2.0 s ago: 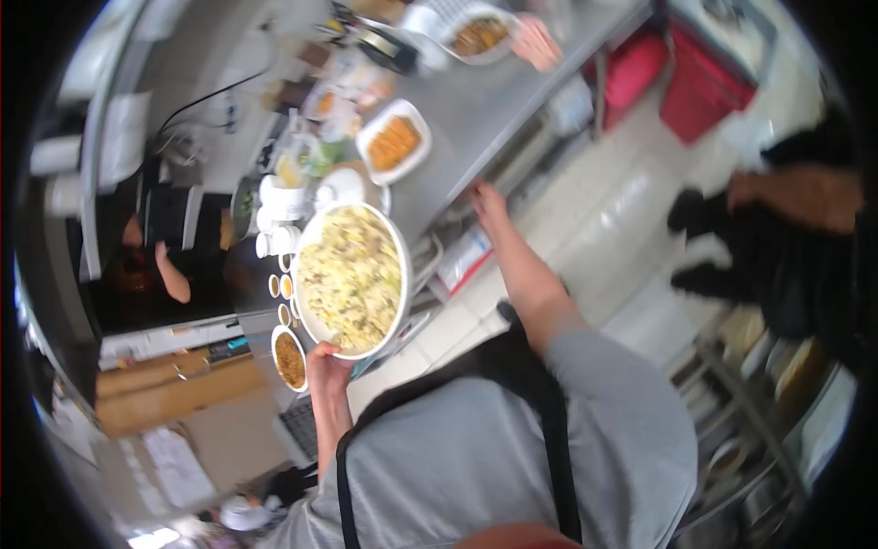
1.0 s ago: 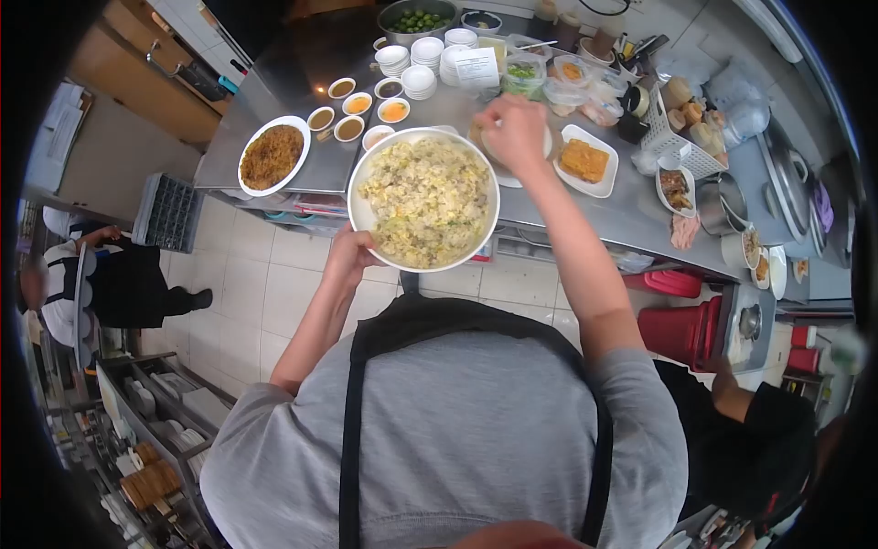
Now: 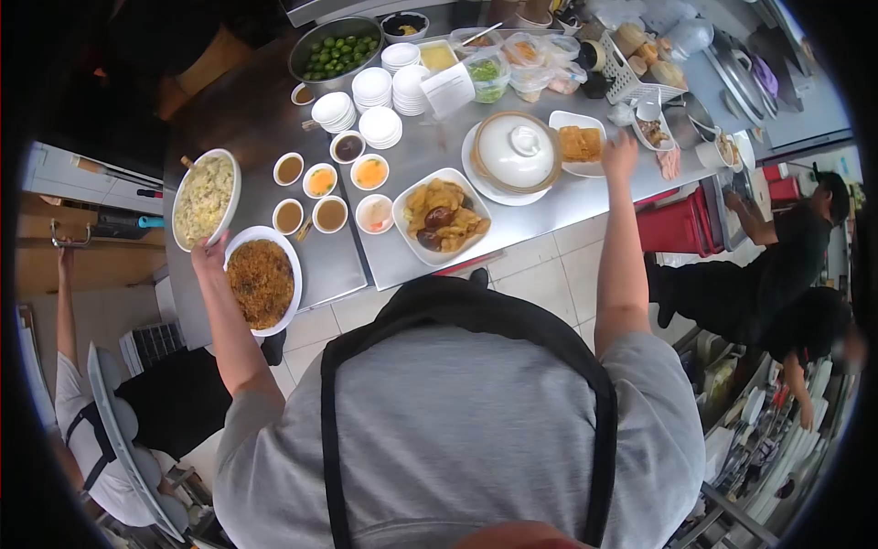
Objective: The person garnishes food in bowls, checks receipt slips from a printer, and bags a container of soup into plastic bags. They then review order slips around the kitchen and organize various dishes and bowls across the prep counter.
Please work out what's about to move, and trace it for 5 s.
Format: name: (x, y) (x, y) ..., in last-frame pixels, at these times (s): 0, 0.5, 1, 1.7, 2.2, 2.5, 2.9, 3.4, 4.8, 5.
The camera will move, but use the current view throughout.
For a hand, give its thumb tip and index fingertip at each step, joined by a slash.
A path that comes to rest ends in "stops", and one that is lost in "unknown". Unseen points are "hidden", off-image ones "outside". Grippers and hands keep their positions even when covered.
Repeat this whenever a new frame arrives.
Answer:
square white dish of orange fried food: (578, 144) (608, 146) (384, 135) (250, 141) (249, 133) stops
white ceramic pot lid: (517, 150) (517, 150) (517, 150) (517, 150) (517, 150) (525, 153) (516, 145) (520, 148) (459, 131) (464, 138)
left hand: (206, 230)/(206, 222) (203, 212)/(195, 214) (332, 145)/(341, 120) (240, 162)/(240, 150) (437, 125)/(441, 117) (541, 151)/(540, 125) (540, 136)/(534, 111) (533, 149)/(537, 122) (466, 125)/(457, 116) (468, 134)/(465, 125)
right hand: (608, 135)/(621, 125) (634, 169)/(640, 154) (442, 103)/(420, 83) (543, 106)/(538, 97) (572, 154)/(570, 147) (555, 165)/(550, 153) (549, 165)/(546, 158) (568, 130)/(565, 124) (519, 111)/(515, 114) (529, 130)/(520, 129)

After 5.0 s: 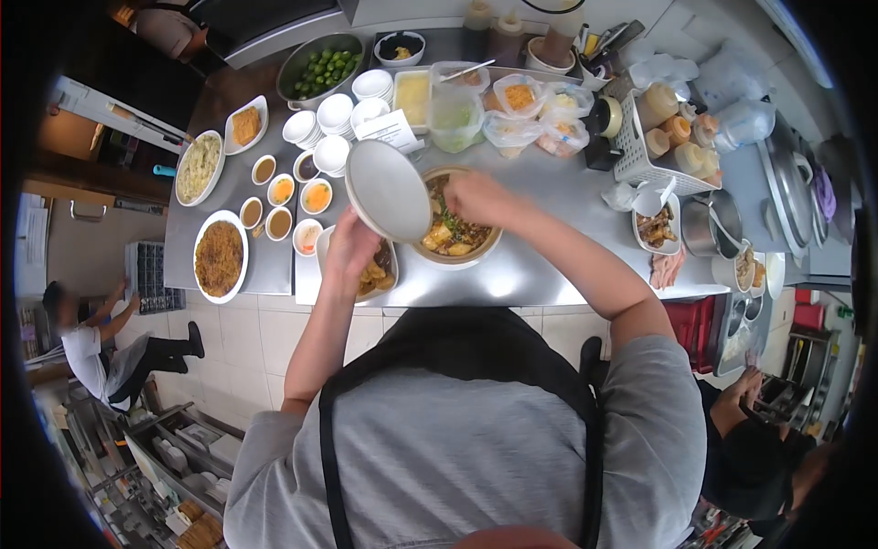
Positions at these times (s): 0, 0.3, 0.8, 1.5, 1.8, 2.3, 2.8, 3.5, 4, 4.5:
white ceramic pot lid: (388, 191) (388, 199) (395, 193) (434, 184) (444, 199) (421, 187) (405, 170) (454, 211) stops
squeeze bottle of dark red sauce: (508, 40) (508, 40) (508, 40) (508, 40) (508, 40) (587, 67) (563, 208) (507, 37) (495, 40) (495, 40)
left hand: (357, 198)/(373, 183) (360, 206)/(378, 192) (367, 196)/(383, 187) (416, 184)/(413, 160) (430, 195)/(425, 176) (394, 183)/(403, 168) (380, 168)/(383, 155) (458, 225)/(453, 188) (406, 188)/(392, 182) (416, 185)/(421, 183)
right hand: (460, 197)/(452, 193) (553, 78)/(559, 79) (572, 93)/(571, 87) (502, 192)/(490, 161) (507, 50)/(537, 27) (576, 65)/(609, 37) (543, 217)/(522, 194) (494, 41)/(518, 11) (536, 71)/(558, 62) (478, 241)/(499, 228)

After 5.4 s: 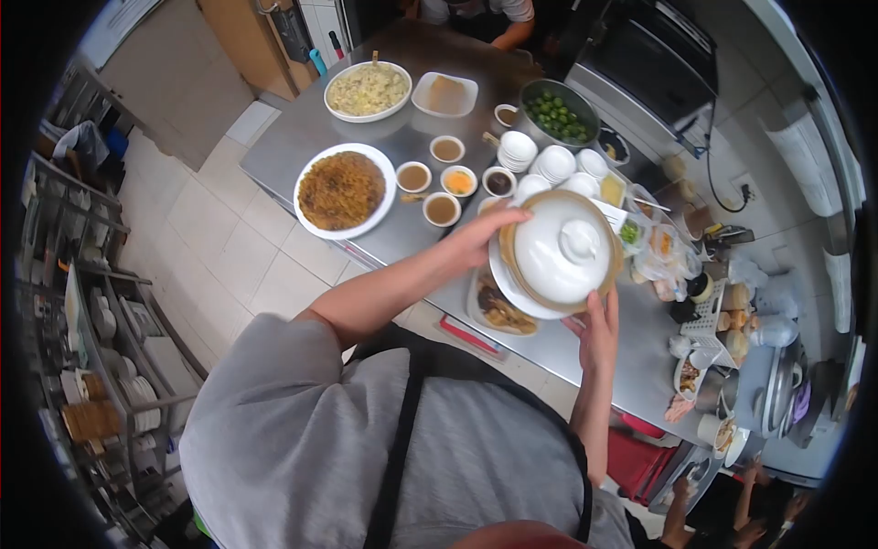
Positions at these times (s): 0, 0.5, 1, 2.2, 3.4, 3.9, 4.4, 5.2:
white ceramic pot lid: (564, 247) (440, 44) (463, 37) (469, 51) stops
tan clay pot of stew on a white plate: (556, 255) (439, 59) (460, 48) (465, 60) stops
square white bowl of stir-fry with mushrooms: (503, 305) (503, 305) hidden (512, 296) outside (392, 38) (401, 47) (401, 47)
round white plate of brown noodles: (343, 191) (343, 191) (343, 191) (343, 191) (343, 191) (343, 191) (344, 188) (473, 321)
left hand: (529, 210)/(538, 203) (405, 30)/(419, 35) (439, 24)/(446, 30) (487, 295)/(497, 282) outside (379, 44)/(384, 43) (310, 130)/(313, 135) (432, 270)/(437, 268)
right hand: (594, 290)/(606, 273) (472, 56)/(485, 56) (486, 43)/(492, 41) (550, 325)/(547, 322) (396, 260)/(397, 266) (372, 227)/(379, 221) (374, 218)/(380, 212) (515, 375)/(521, 365)

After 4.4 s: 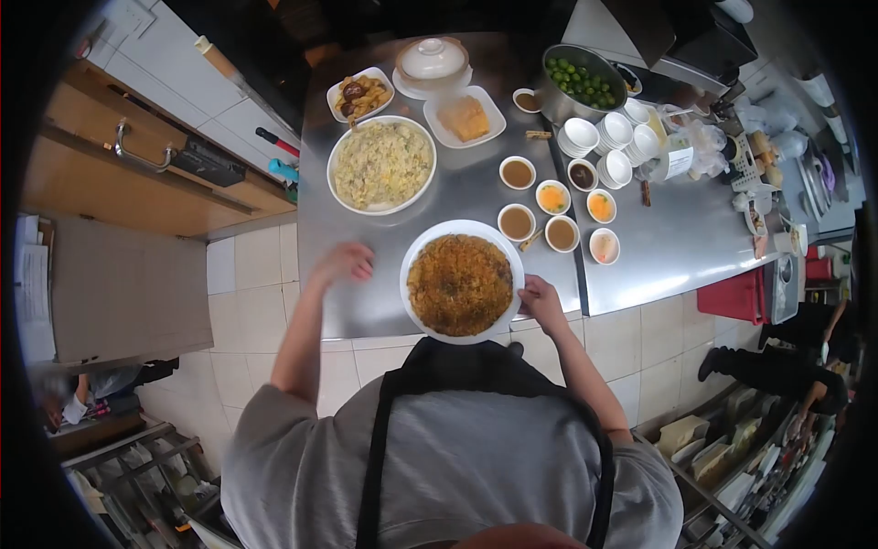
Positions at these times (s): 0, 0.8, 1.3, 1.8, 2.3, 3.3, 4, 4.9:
round white plate of brown noodles: (461, 281) (652, 304) (686, 249) (690, 234) stops
left hand: (365, 252)/(371, 254) (621, 299)/(620, 293) (666, 229)/(664, 228) (793, 121)/(795, 112) unknown
right hand: (520, 288)/(517, 277) (696, 319)/(693, 309) (713, 266)/(712, 261) (778, 188)/(776, 176) unknown

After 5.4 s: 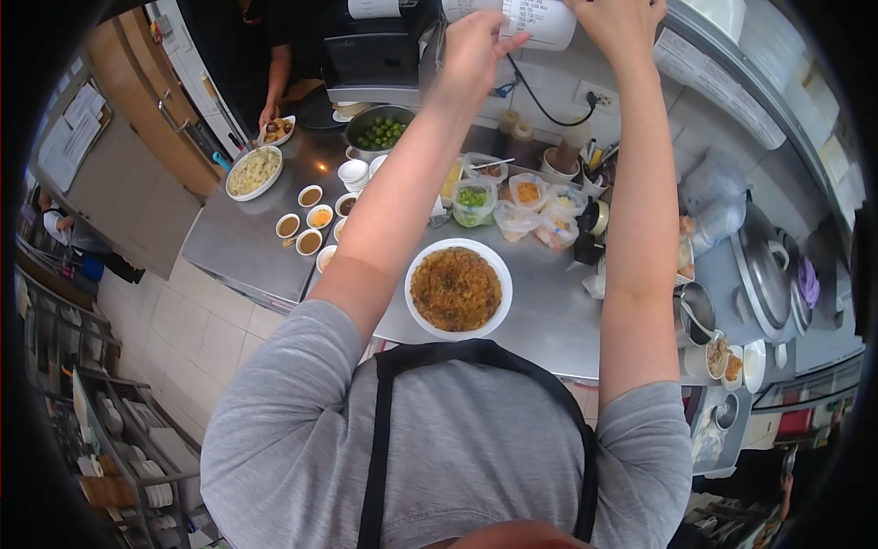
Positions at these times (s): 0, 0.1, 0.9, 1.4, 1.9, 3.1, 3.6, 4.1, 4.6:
white printed order slip: (373, 8) (373, 8) (363, 10) (372, 77) (319, 146) (365, 128) (444, 203) (606, 269) hidden
white printed order slip: hidden hidden hidden (365, 138) (330, 164) (428, 164) (770, 152) hidden hidden
left hand: (501, 17)/(513, 13) (497, 15)/(510, 9) (355, 151)/(363, 150) (349, 82)/(352, 59) (313, 155)/(313, 130) (347, 131)/(363, 129) (453, 214)/(448, 189) (617, 300)/(615, 263) (611, 389)/(626, 366)
right hand: outside outside (373, 10)/outside (396, 152)/(384, 133) (420, 53)/(417, 36) (439, 172)/(457, 136) (778, 166)/(781, 157) (758, 241)/(771, 231) unknown

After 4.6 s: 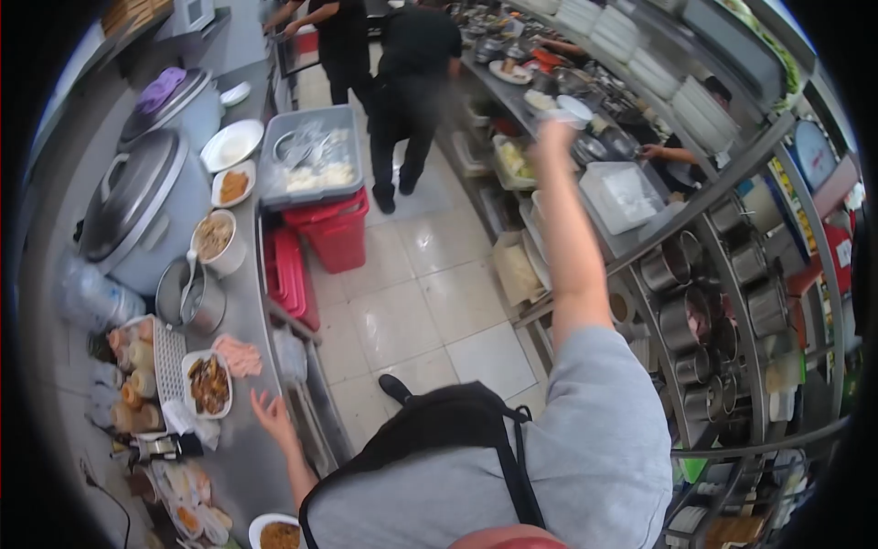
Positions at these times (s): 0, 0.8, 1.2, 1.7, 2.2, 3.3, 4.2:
white printed order slip: (557, 118) (644, 0) outside (175, 325) hidden hidden hidden
pink cloth: (237, 355) (237, 355) (237, 355) (237, 355) (237, 355) hidden (278, 364)
left hand: (278, 395)/(251, 386) (285, 390)/(260, 384) (285, 391)/(261, 385) (199, 387)/(145, 389) unknown
right hand: (552, 117)/(552, 115) outside outside (185, 298)/(164, 299) outside (210, 422)/(203, 419) (272, 345)/(268, 351)

